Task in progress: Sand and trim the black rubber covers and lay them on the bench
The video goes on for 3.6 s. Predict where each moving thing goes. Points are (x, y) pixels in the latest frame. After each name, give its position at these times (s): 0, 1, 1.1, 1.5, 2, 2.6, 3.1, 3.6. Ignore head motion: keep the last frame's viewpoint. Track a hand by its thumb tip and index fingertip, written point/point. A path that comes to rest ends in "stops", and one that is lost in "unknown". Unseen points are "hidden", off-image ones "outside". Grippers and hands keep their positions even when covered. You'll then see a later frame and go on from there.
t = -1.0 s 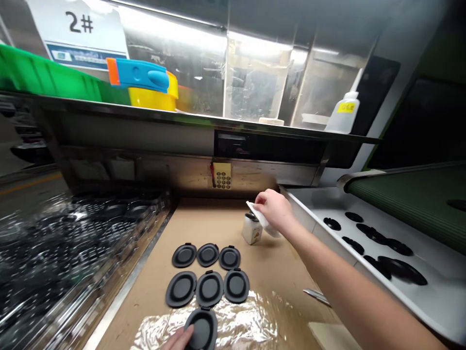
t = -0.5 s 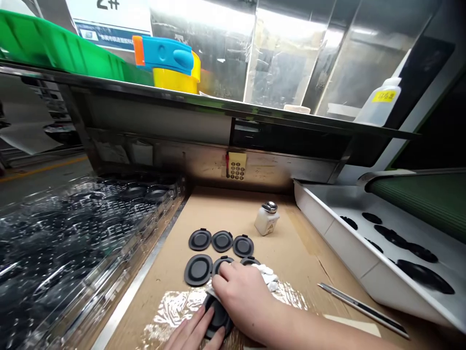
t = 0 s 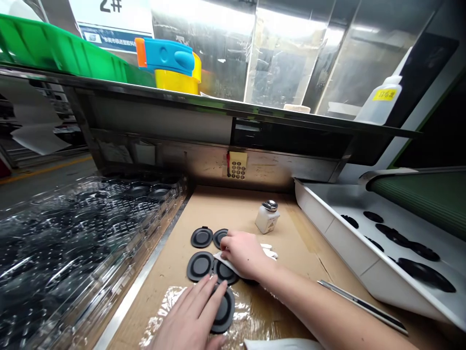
white wiping cloth: (265, 253) (290, 254) (290, 252) (282, 243) (277, 236) (261, 237) (235, 228) (239, 226)
right hand: (222, 252)/(227, 250) (248, 254)/(252, 253) (249, 254)/(253, 254) (244, 233)/(247, 231) (237, 232)/(239, 227) (224, 235)/(228, 228) (197, 227)/(200, 222) (206, 230)/(210, 224)

